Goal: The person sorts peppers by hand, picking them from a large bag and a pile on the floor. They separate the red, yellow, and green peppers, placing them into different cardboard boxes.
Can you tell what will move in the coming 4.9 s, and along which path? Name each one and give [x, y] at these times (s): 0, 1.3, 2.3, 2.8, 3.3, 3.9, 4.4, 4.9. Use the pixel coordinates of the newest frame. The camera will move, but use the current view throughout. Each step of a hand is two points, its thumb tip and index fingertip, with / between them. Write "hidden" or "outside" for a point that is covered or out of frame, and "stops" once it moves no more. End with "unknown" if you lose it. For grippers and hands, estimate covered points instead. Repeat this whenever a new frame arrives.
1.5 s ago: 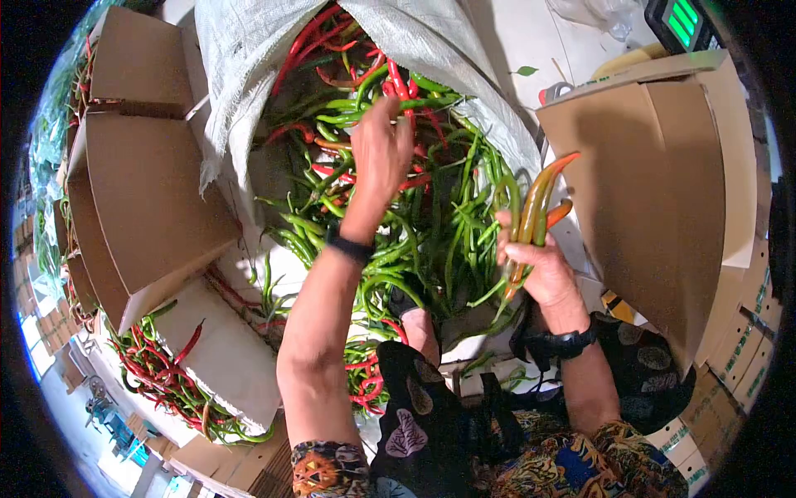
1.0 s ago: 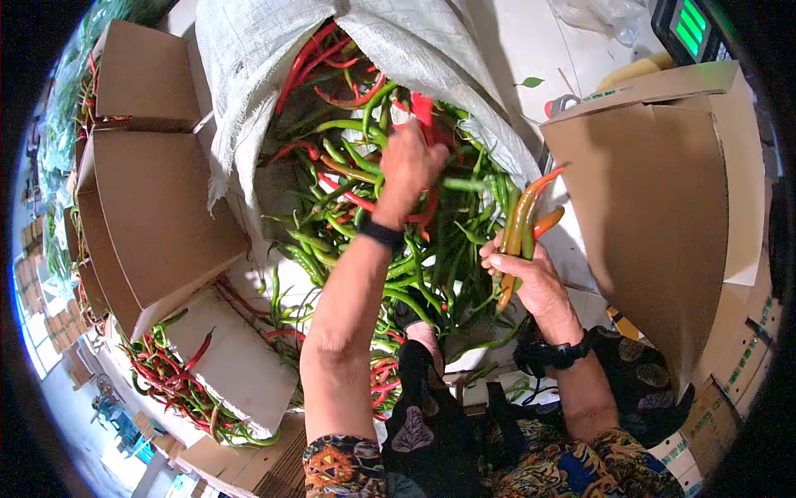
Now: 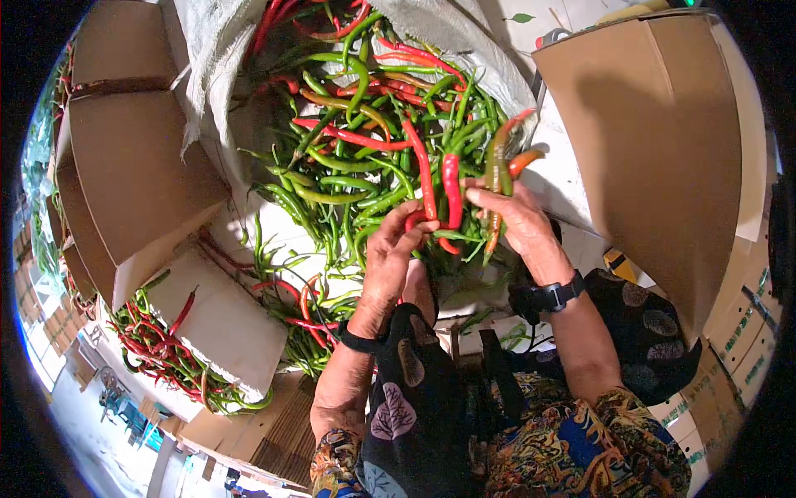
bunch of yellow-orange peppers: [499, 174] [584, 144] [658, 437] [556, 409] [531, 457] outside hidden hidden
long red pepper: [424, 172] [498, 180] [626, 453] [521, 384] [511, 465] outside hidden hidden
curved red pepper: [453, 199] [327, 275] hidden hidden hidden hidden hidden hidden
red-and-green pepper: hidden hidden hidden hidden hidden outside [492, 456] [294, 476]
left hand: [418, 227]/[419, 206] [351, 302]/[359, 290] [574, 489]/[584, 443] [570, 386]/[567, 348] [546, 467]/[572, 410] outside unknown
right hand: [474, 194]/[477, 186] [538, 149]/[532, 126] [603, 481]/[605, 452] [557, 433]/[586, 417] [648, 460]/[650, 445] unknown

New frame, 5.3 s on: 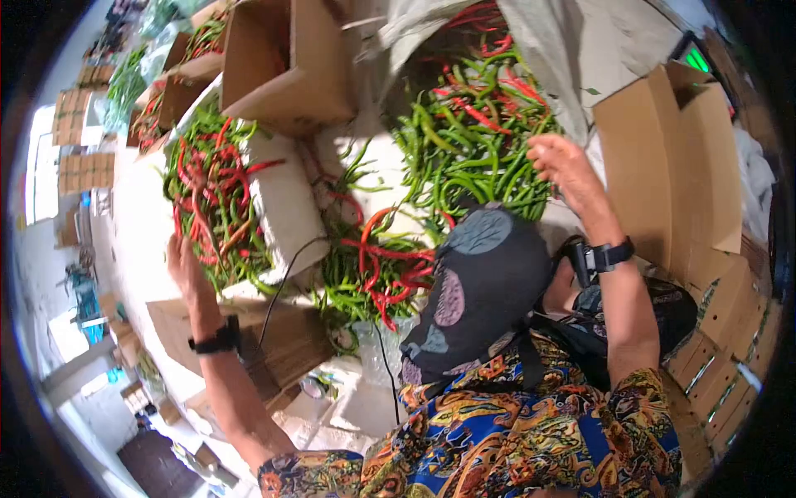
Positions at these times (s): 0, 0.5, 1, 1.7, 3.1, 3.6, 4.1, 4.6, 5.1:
slender red pepper: [483, 120] [483, 120] [485, 128] [463, 63] stops
large bunch of green peppers: hidden hidden hidden [505, 187] [604, 95] [549, 199] [560, 194] [568, 208] [567, 201]
pair of long green peppers: hidden hidden hidden hidden hidden [640, 199] [633, 198] [624, 201] [668, 208]
left hand: [188, 234]/[185, 227] [470, 148]/[474, 134] [484, 134]/[494, 121] [507, 195]/[497, 164] [631, 167]/[603, 133] [565, 242]/[560, 208] [571, 227]/[571, 207] [588, 242]/[578, 210] [578, 223]/[576, 204]
right hand: [539, 148]/[531, 142] [536, 151]/[535, 147] [538, 114]/[538, 112] [521, 218]/[529, 210] [616, 226]/[620, 150] [647, 203]/[625, 187] [624, 214]/[614, 210] [613, 205]/[598, 174] [663, 217]/[649, 198]

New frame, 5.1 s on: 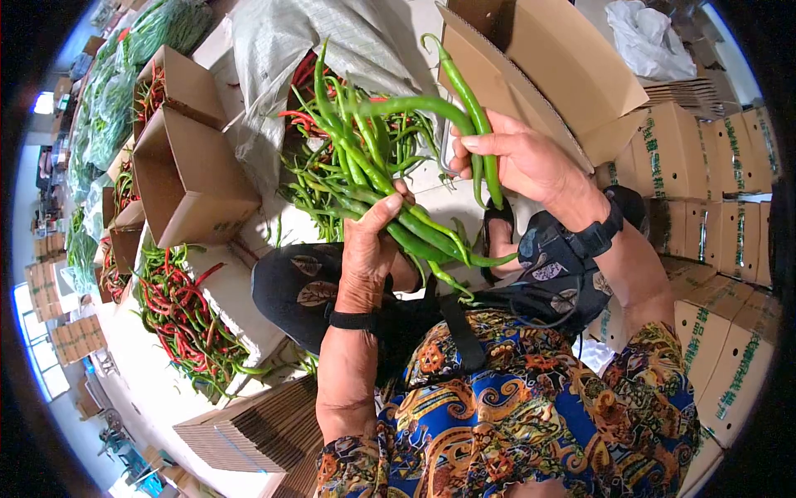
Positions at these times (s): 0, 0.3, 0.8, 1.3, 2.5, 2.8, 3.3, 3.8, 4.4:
large bunch of green peppers: [379, 187] [377, 185] [382, 177] [391, 184] [401, 215] [387, 210] [382, 194] [389, 192] [383, 206]
pair of long green peppers: [475, 124] [513, 104] [603, 53] hidden hidden hidden hidden hidden hidden
small bunch of green peppers: hidden hidden hidden hidden [458, 175] [486, 142] [576, 73] hidden hidden
bunch of long green peppers: hidden hidden hidden hidden hidden hidden hidden [424, 133] [475, 106]
left hand: [393, 199]/[397, 182] [392, 201]/[393, 181] [390, 201]/[403, 187] [402, 205]/[400, 179] [410, 186]/[394, 161] [384, 182]/[373, 148] [381, 185]/[392, 171] [414, 192]/[404, 149] [379, 192]/[399, 180]
right hand: [471, 136]/[453, 130] [517, 111]/[493, 104] [598, 53]/[582, 38] [443, 230]/[445, 236] [457, 173]/[435, 180] [485, 144]/[457, 134] [578, 54]/[578, 35] [422, 147]/[404, 154] [483, 116]/[455, 116]

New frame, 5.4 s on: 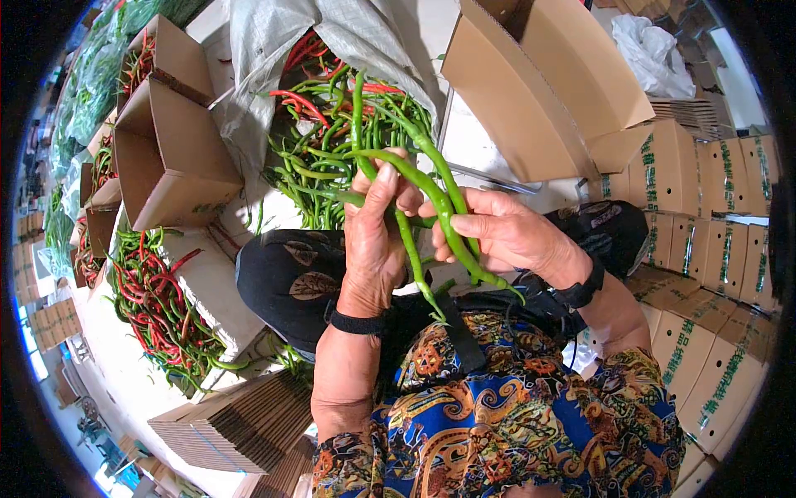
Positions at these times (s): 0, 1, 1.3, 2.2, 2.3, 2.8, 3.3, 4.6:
bunch of long green peppers: [448, 199] [463, 195] [450, 194] [606, 106] [632, 101] [666, 88] [634, 53] [613, 182]
thin light green pepper: hidden hidden hidden [583, 170] [607, 162] [633, 140] [587, 131] [527, 236]
left hand: [385, 169]/[397, 153] [362, 157]/[387, 156] [385, 158]/[408, 151] [182, 226]/[199, 189] [184, 221]/[203, 192] [294, 201]/[301, 189] [501, 200]/[498, 173] [476, 267]/[470, 251]
right hand: [459, 213]/[426, 208] [457, 227]/[442, 202] [447, 204]/[428, 194] [617, 97]/[576, 63] [644, 91]/[608, 67] [678, 75]/[656, 54] [659, 40]/outside [677, 173]/[641, 154]

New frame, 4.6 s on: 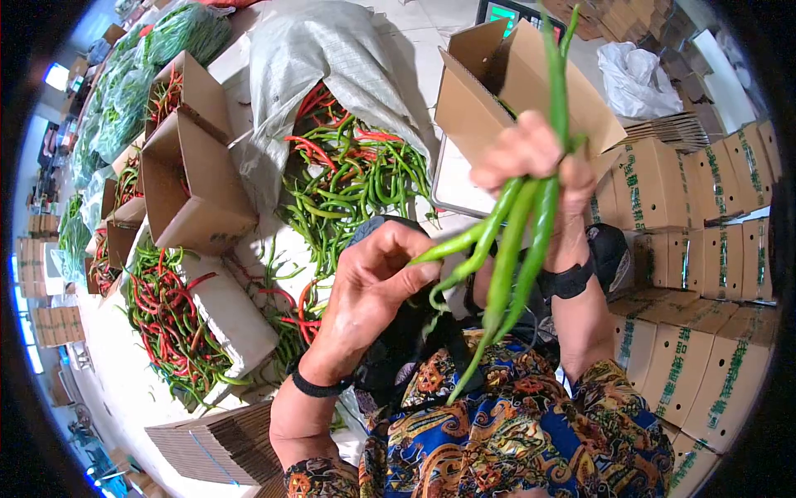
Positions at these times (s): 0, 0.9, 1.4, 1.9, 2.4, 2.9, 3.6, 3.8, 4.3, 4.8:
bunch of long green peppers: [537, 187] [583, 100] [611, 87] hidden hidden hidden hidden hidden hidden hidden
thin light green pepper: [470, 237] [264, 260] [254, 284] [323, 337] hidden hidden hidden hidden hidden hidden
bunch of curved green peppers: hidden hidden hidden hidden hidden [346, 201] [377, 195] [376, 193] [347, 196] [294, 174]
straight green pepper: hidden hidden hidden hidden hidden hidden [402, 169] [400, 169] [416, 163] [427, 141]
curled green pepper: hidden hidden hidden hidden hidden hidden hidden hidden [398, 165] [396, 126]
left hand: [436, 267]/[433, 256] [317, 291]/[307, 267] [297, 310]/[292, 304] [330, 351]/[328, 345] [348, 229]/[348, 225] [352, 209]/[352, 209] [389, 199]/[380, 198] [390, 197]/[380, 189] [351, 193]/[345, 190] [276, 170]/[284, 168]
right hand: [591, 167]/[564, 161] [582, 65]/[579, 72] [605, 51]/[603, 60] [523, 106]/[523, 96] [420, 212]/[423, 210] [397, 224]/[404, 224] [397, 196]/[401, 197] [392, 187]/[391, 185] [403, 161]/[398, 164] [421, 142]/[401, 145]

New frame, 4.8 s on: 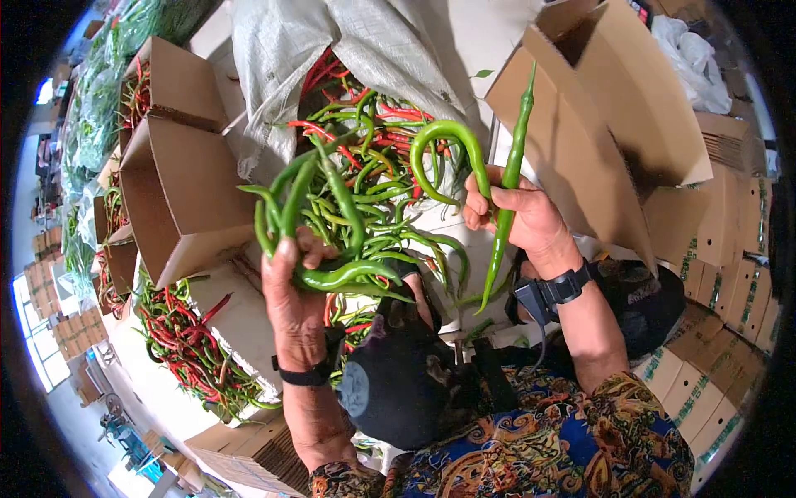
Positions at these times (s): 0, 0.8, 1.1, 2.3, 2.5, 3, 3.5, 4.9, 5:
bunch of curved green peppers: [311, 237] [417, 409] [459, 367] [434, 330] [423, 335] [388, 351] [434, 356] [440, 342] [448, 341]
straight green pepper: [510, 187] [713, 228] [702, 144] hidden hidden hidden hidden hidden hidden
curled green pepper: [450, 134] [682, 128] [672, 44] outside [215, 120] [130, 295] hidden hidden hidden
few bent green peppers: hidden hidden hidden hidden hidden hidden [481, 366] [604, 264] [628, 263]
left hand: [283, 241]/[293, 221] [389, 438]/[393, 385] [449, 383]/[445, 360] [448, 333]/[444, 324] [450, 341]/[442, 322] [370, 356]/[382, 338] [395, 359]/[427, 329] [413, 341]/[441, 287] [422, 353]/[452, 291]
right hand: [502, 191]/[469, 185] [697, 238]/[670, 202] [692, 123]/[686, 99] outside [213, 99]/[183, 89] [323, 149]/[321, 146] [514, 323]/[503, 298] [640, 251]/[610, 221] [667, 252]/[643, 219]

